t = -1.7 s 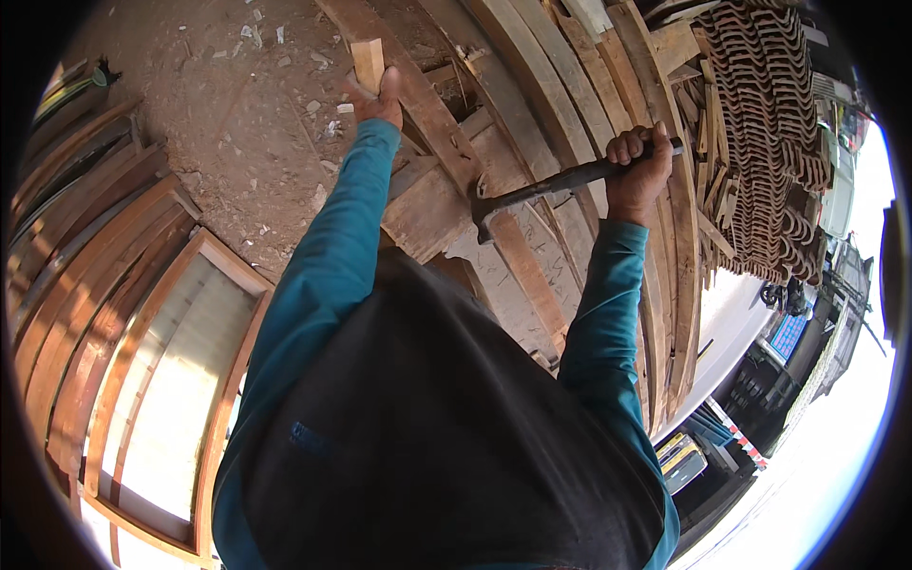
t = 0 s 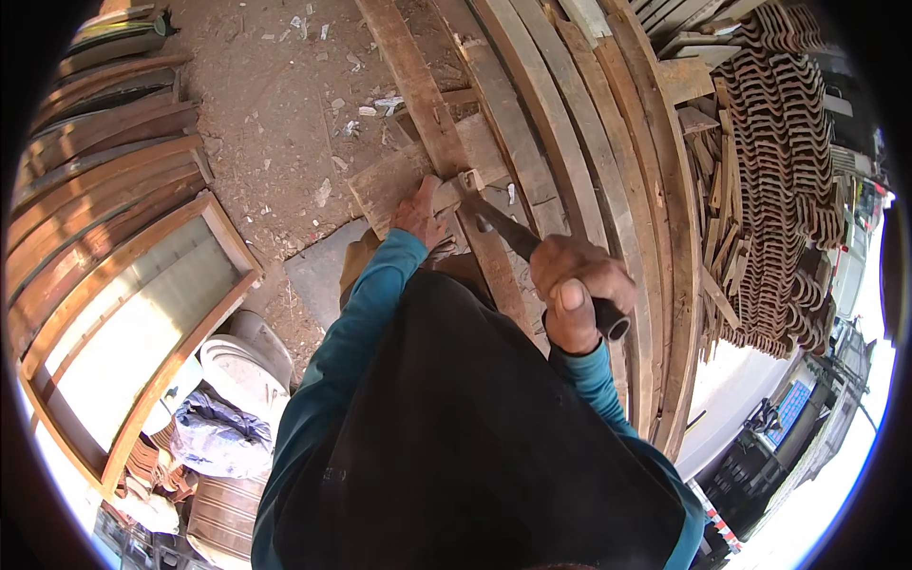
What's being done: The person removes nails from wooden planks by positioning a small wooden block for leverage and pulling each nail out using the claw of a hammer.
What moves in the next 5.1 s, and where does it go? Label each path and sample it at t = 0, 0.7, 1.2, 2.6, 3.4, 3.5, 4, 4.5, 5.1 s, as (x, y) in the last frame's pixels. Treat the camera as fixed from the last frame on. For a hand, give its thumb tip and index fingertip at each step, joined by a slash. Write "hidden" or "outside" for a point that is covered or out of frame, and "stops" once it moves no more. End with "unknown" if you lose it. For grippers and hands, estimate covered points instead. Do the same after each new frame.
claw hammer with dark metal handle: (524, 244) (619, 352) (572, 235) (395, 52) (503, 136) (487, 117) (573, 114) (640, 175) (657, 165)
small wooden block: (453, 191) (565, 284) (463, 156) (401, 128) (449, 157) (461, 153) (487, 143) (529, 158) (540, 164)
left hand: (455, 208)/(438, 183) (521, 255)/(507, 237) (476, 191)/(460, 161) (443, 170)/(426, 143) (446, 177)/(437, 150) (448, 173)/(439, 148) (453, 169)/(442, 142) (462, 166)/(454, 141) (471, 171)/(462, 146)
right hand: (554, 238)/(552, 248) (676, 376)/(658, 366) (595, 176)/(603, 217) outside (508, 46)/(527, 84) outside/(484, 27) (556, 80)/(562, 109) (598, 96)/(603, 133) (620, 118)/(622, 152)

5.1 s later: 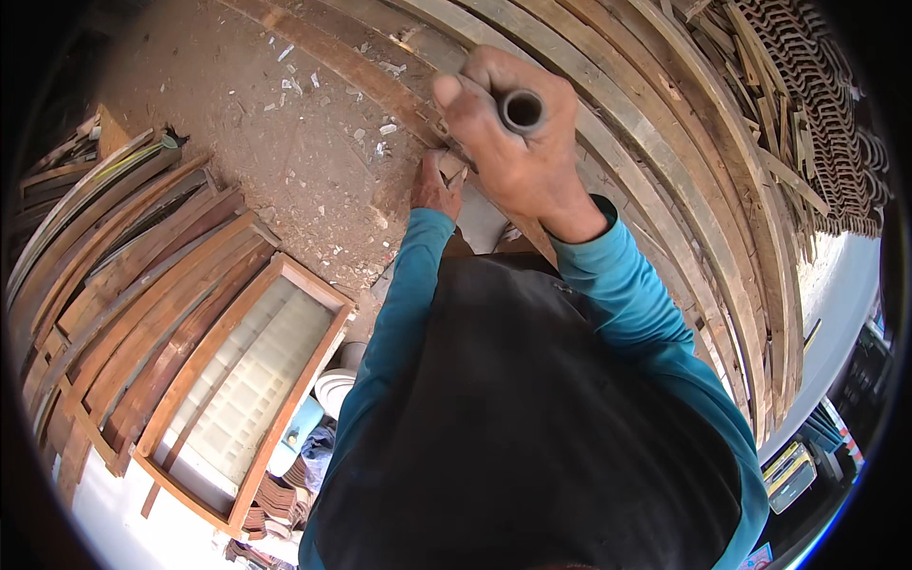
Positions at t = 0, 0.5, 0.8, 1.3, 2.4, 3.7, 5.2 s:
claw hammer with dark metal handle: (519, 113) (613, 254) (668, 308) (631, 295) (301, 83) (311, 52) (466, 39)
small wooden block: (450, 162) (480, 191) (594, 221) (561, 205) (332, 145) (318, 98) (455, 172)
left hand: (460, 171)/(440, 152) (464, 189)/(447, 178) (523, 194)/(533, 185) (566, 213)/(548, 182) (400, 162)/(383, 147) (384, 46)/(352, 65) (473, 185)/(452, 163)
right hand: (426, 101)/(462, 128) (696, 267)/(678, 275) (743, 351)/(722, 349) (647, 251)/(653, 283) (237, 53)/(260, 57) (241, 19)/(266, 23) (365, 39)/(422, 69)

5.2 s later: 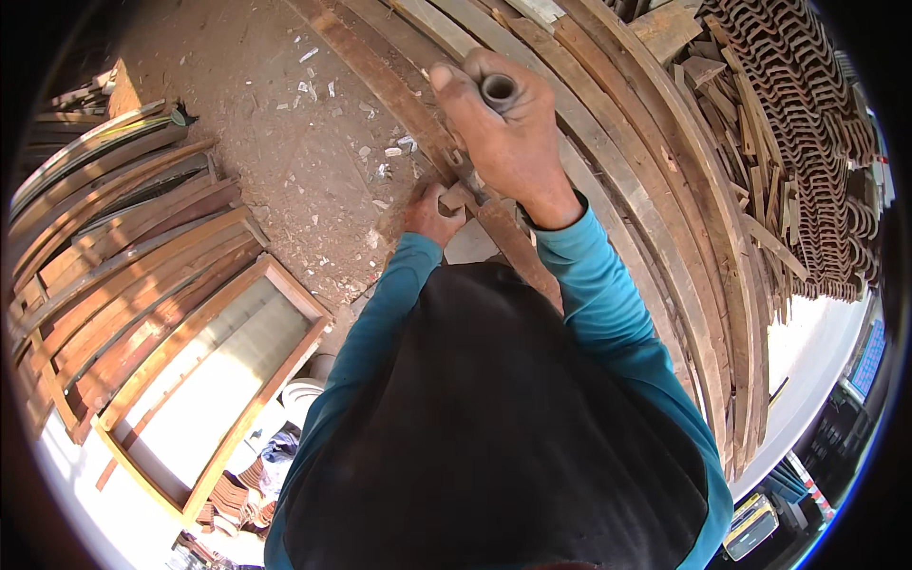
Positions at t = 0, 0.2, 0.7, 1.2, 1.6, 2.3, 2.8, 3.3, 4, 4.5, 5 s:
claw hammer with dark metal handle: (494, 97) (471, 69) (487, 80) (637, 329) (650, 401) (704, 417) (695, 393) outside (196, 16) (224, 25) (185, 17)
small wooden block: (456, 197) (480, 195) (479, 207) (510, 239) (578, 285) (625, 339) (493, 230) (286, 44) (291, 62) (322, 31) (334, 38)
left hand: (462, 213)/(447, 190) (469, 203)/(454, 179) (474, 212)/(460, 191) (493, 251)/(480, 235) (541, 268)/(557, 268) (612, 336)/(600, 304) (491, 239)/(473, 214) (302, 58)/(290, 53) (298, 70)/(302, 61) (316, 50)/(316, 40) (327, 49)/(320, 44)
right hand: (423, 79)/(457, 112) (439, 65)/(473, 100) (500, 135)/(516, 161) (703, 358)/(686, 357) (694, 421)/(681, 416) (751, 454)/(730, 458) (759, 428)/(733, 437) outside (188, 35)/(193, 26) (203, 70)/(204, 59) (177, 23)/(192, 16)

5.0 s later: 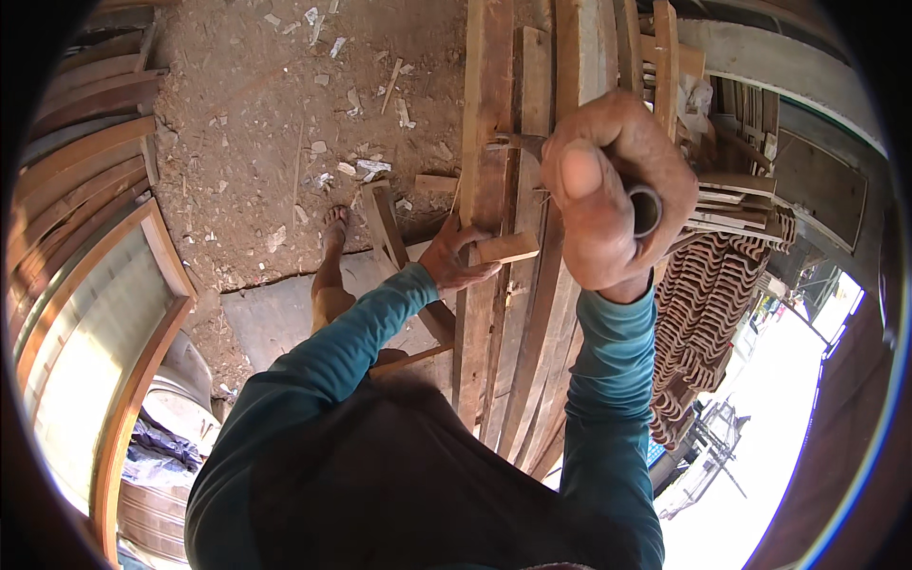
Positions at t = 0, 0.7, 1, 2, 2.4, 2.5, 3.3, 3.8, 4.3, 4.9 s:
claw hammer with dark metal handle: (577, 168) (554, 89) (549, 81) (583, 58) (607, 93) (633, 102) (655, 134) (685, 247) (683, 294) (662, 348)
small wooden block: (504, 248) (491, 206) (489, 180) (494, 160) (495, 176) (495, 176) (495, 176) (495, 176) (495, 176) (487, 210)
left hand: (493, 269)/(487, 241) (477, 229)/(469, 195) (469, 202)/(465, 164) (490, 164)/(475, 112) (526, 56)/(460, 22) (532, 60)/(469, 15) (532, 73)/(473, 27) (527, 75)/(468, 28) (515, 75)/(449, 35) (479, 219)/(487, 172)
right hand: (554, 147)/(565, 160) outside outside outside outside outside/(712, 14) (775, 96)/(753, 110) (768, 234)/(745, 249) (747, 278)/(726, 307) (718, 371)/(690, 371)

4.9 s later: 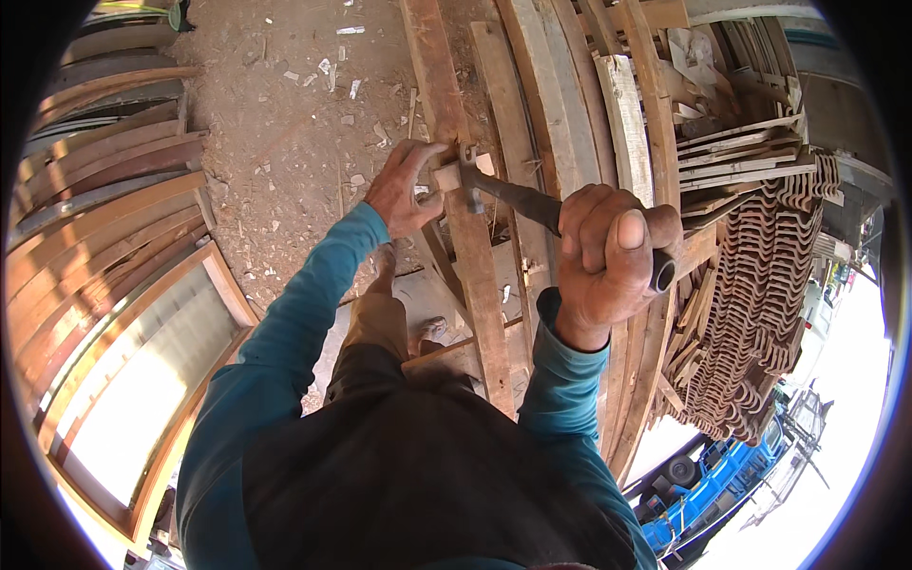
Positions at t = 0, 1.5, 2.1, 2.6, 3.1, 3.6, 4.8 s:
claw hammer with dark metal handle: (536, 205) (545, 541) (485, 563) (460, 465) (500, 321) hidden hidden
small wooden block: (453, 175) (517, 438) (441, 430) (258, 221) (284, 93) (334, 24) (404, 31)
left hand: (441, 181)/(439, 139) (521, 455)/(519, 443) (434, 455)/(435, 438) (234, 258)/(245, 240) (258, 101)/(265, 95) (309, 8)/(312, 7) outside
right hand: (635, 221)/(619, 246) (537, 558)/(527, 557) outside (540, 497)/(511, 495) (628, 250)/(585, 311) unknown

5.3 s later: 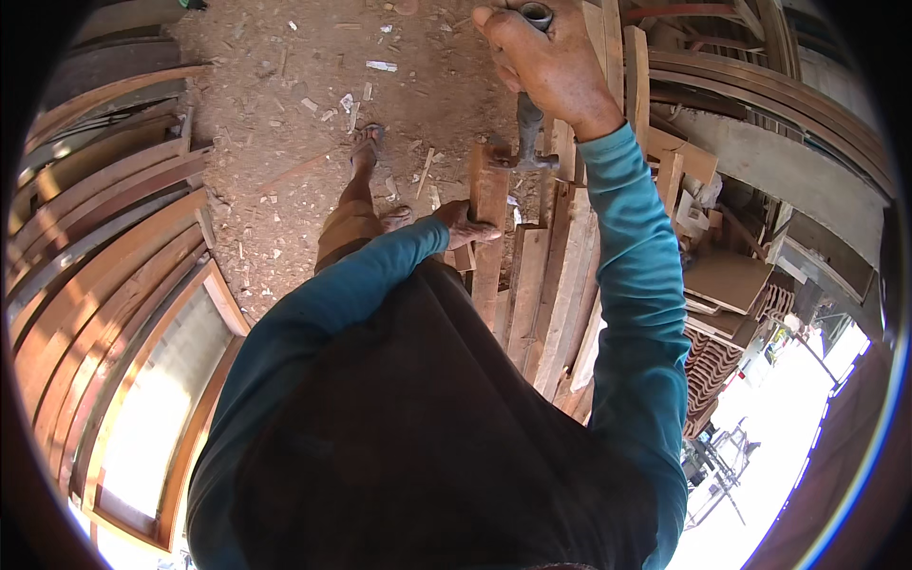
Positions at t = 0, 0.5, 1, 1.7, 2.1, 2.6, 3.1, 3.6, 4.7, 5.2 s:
claw hammer with dark metal handle: (529, 114) (610, 176) (633, 197) (546, 97) (531, 88) (563, 92) (618, 174) (650, 232) (647, 389) (635, 432)
small wooden block: (463, 254) (459, 214) (490, 188) (487, 188) (490, 187) (486, 192) (486, 192) (486, 192) (516, 233) (534, 212)
left hand: (496, 234)/(487, 218) (466, 224)/(465, 205) (489, 202)/(490, 169) (494, 190)/(494, 162) (492, 186)/(490, 160) (485, 111)/(503, 132) (508, 123)/(513, 147) (502, 133)/(504, 153) (519, 255)/(520, 233) (526, 226)/(516, 224)
right hand: (480, 15)/(510, 46) (641, 111)/(644, 120) (713, 140)/(692, 145) outside outside outside (684, 91)/(669, 105) (716, 200)/(697, 211) (684, 397)/(658, 401) (647, 428)/(627, 435)

